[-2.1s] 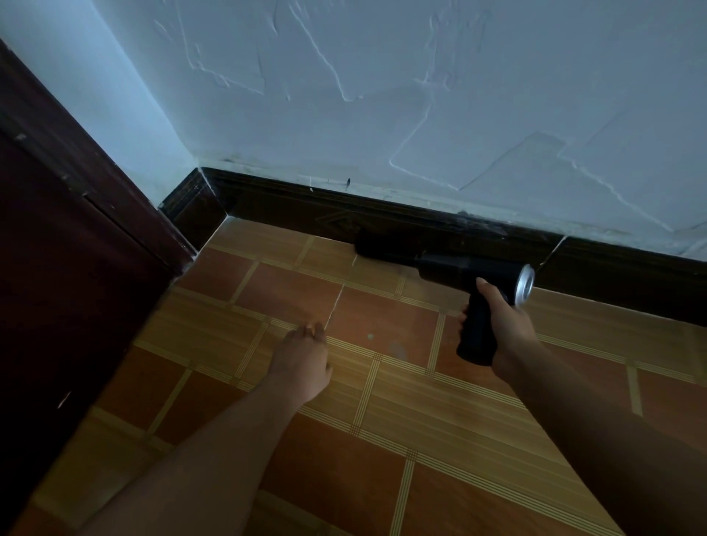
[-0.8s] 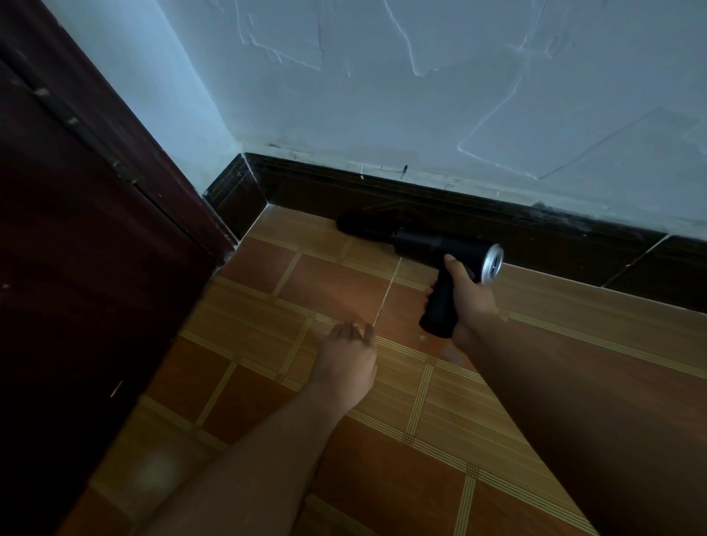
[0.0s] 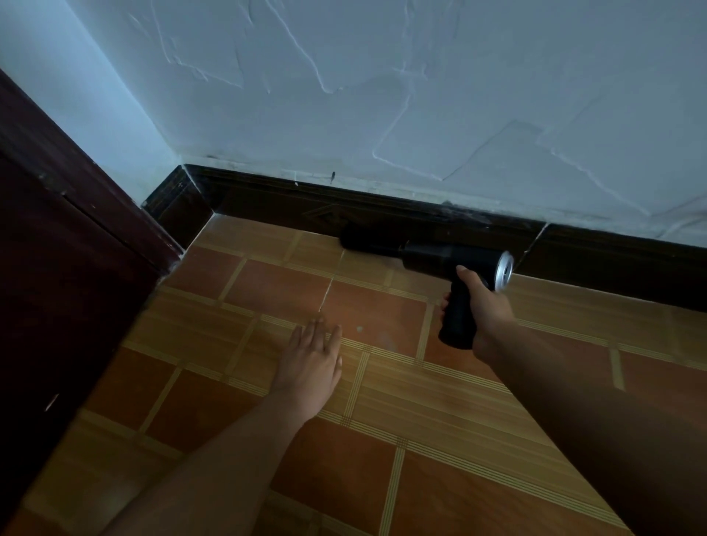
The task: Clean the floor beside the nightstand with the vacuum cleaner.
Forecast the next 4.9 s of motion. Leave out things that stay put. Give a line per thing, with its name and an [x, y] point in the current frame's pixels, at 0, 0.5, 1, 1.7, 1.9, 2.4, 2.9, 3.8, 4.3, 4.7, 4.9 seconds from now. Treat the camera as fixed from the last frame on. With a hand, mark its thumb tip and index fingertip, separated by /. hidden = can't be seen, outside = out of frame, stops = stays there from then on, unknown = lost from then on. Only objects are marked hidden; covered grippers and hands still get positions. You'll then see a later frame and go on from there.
black handheld vacuum cleaner: [451, 263] [526, 280] [566, 295] [490, 276] [498, 275] [588, 296] [673, 324] [569, 303] [643, 319] outside outside
left hand: [343, 348]/[339, 313] [398, 358]/[400, 326] [405, 365]/[408, 334] [348, 388]/[359, 357] [352, 396]/[365, 364] [424, 418]/[448, 388] [435, 426]/[458, 399] [436, 440]/[456, 412] [466, 401]/[481, 376] [475, 401]/[485, 377] [478, 401]/[482, 378]
right hand: [452, 270]/[449, 281] [533, 290]/[529, 298] [574, 305]/[564, 316] [494, 283]/[488, 296] [501, 285]/[498, 296] [593, 308]/[593, 319] [683, 337]/[676, 345] [572, 311]/[563, 323] [651, 333]/[647, 344] outside outside

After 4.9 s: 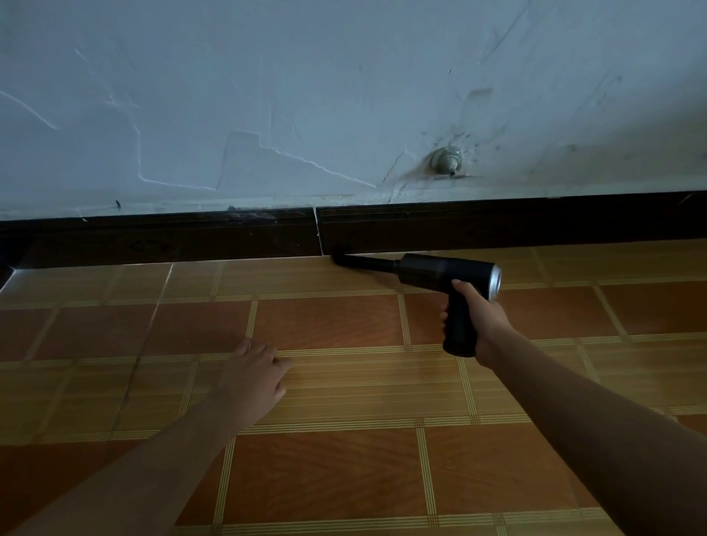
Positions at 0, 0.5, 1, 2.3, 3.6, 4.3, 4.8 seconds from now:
black handheld vacuum cleaner: [446, 274] [397, 269] [337, 265] [92, 287] [90, 286] [151, 273] [167, 259]
left hand: [286, 369]/[297, 349] [257, 372]/[272, 346] [196, 382]/[208, 349] [38, 396]/[43, 366] [30, 390]/[45, 361] [38, 398]/[40, 365] [34, 402]/[36, 373]
right hand: [449, 284]/[445, 295] [400, 279]/[399, 290] [341, 272]/[345, 281] [90, 293]/[108, 302] [84, 291]/[105, 303] [141, 278]/[157, 291] [169, 267]/[178, 277]

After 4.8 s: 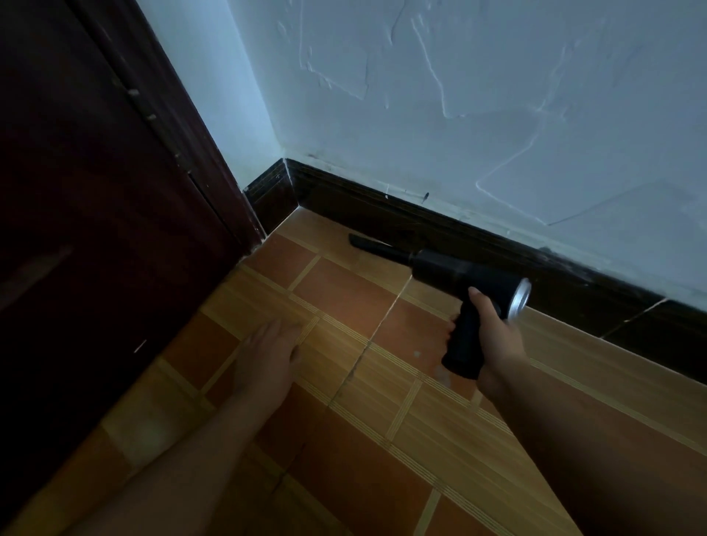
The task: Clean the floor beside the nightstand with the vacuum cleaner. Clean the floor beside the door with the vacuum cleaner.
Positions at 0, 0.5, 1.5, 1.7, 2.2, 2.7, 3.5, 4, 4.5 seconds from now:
black handheld vacuum cleaner: [464, 280] [409, 276] hidden hidden hidden hidden hidden hidden hidden
left hand: [299, 343]/[305, 317] [136, 479]/[143, 428] unknown
right hand: [467, 292]/[461, 300] [438, 298]/[420, 322] unknown

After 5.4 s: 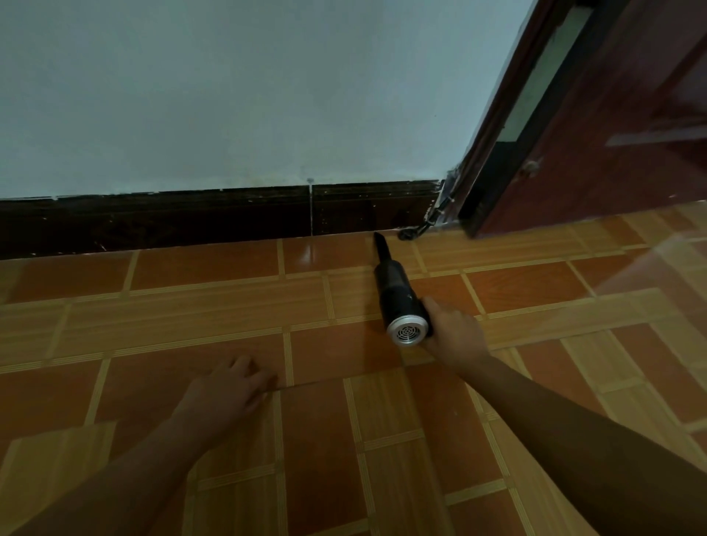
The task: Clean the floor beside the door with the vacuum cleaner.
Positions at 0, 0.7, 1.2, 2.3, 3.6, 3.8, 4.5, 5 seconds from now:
black handheld vacuum cleaner: [399, 301] [341, 305] [338, 306] [393, 297] [363, 298] [380, 295] [321, 305] [187, 313]
left hand: [273, 384]/[282, 360] [269, 388]/[283, 358] [267, 389]/[280, 360] [267, 392]/[280, 363] [256, 387]/[269, 360] [258, 384]/[271, 357] [210, 382]/[216, 353] [143, 413]/[154, 371]
right hand: [413, 329]/[417, 301] [361, 329]/[357, 305] [358, 328]/[354, 300] [407, 325]/[411, 299] [381, 324]/[380, 298] [394, 326]/[396, 298] [341, 333]/[340, 307] [212, 334]/[207, 308]

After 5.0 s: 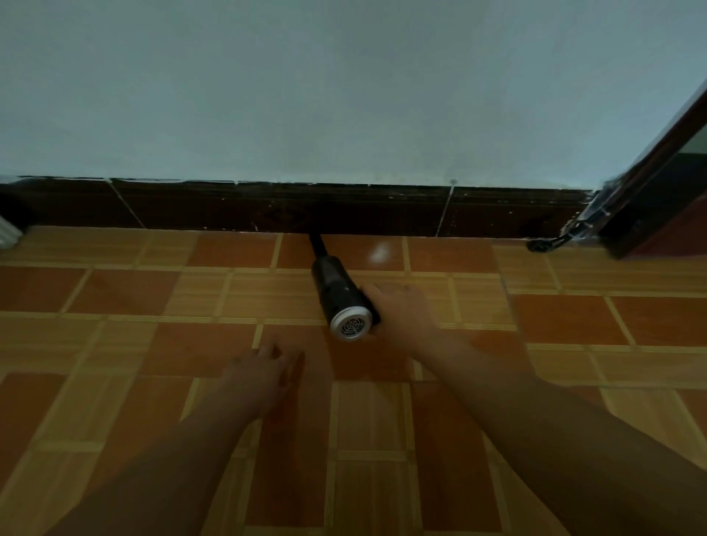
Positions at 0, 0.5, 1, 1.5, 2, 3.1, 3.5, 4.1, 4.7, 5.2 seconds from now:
black handheld vacuum cleaner: [339, 295] [337, 293] [408, 301] [458, 307] [476, 308] [412, 303] [329, 295] [330, 291] [400, 298] [459, 301]
right hand: [359, 318]/[356, 293] [357, 315]/[354, 291] [430, 329]/[425, 301] [480, 335]/[479, 313] [498, 337]/[496, 313] [431, 333]/[428, 308] [349, 320]/[346, 299] [349, 312]/[345, 286] [420, 321]/[414, 295] [475, 327]/[476, 302]

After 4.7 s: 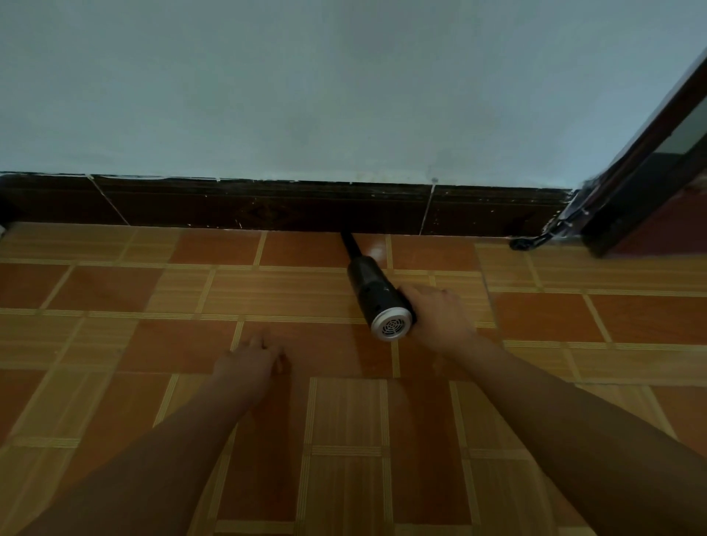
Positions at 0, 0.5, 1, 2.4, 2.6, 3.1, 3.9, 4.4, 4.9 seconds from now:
black handheld vacuum cleaner: [378, 295] [436, 298] [475, 300] [142, 246] [76, 257] [39, 258] [78, 261] [148, 266] [217, 273]
left hand: [271, 365]/[283, 348] [276, 370]/[287, 339] [297, 363]/[303, 342] [137, 328]/[149, 307] [117, 320]/[123, 299] [43, 387]/[46, 353] [49, 346]/[63, 319] [77, 338]/[99, 309] [112, 334]/[132, 305]
right hand: [397, 318]/[392, 293] [450, 324]/[452, 299] [489, 325]/[492, 301] [149, 266]/[159, 245] [88, 276]/[100, 254] [57, 273]/[61, 250] [91, 278]/[96, 254] [161, 285]/[167, 266] [228, 292]/[235, 271]

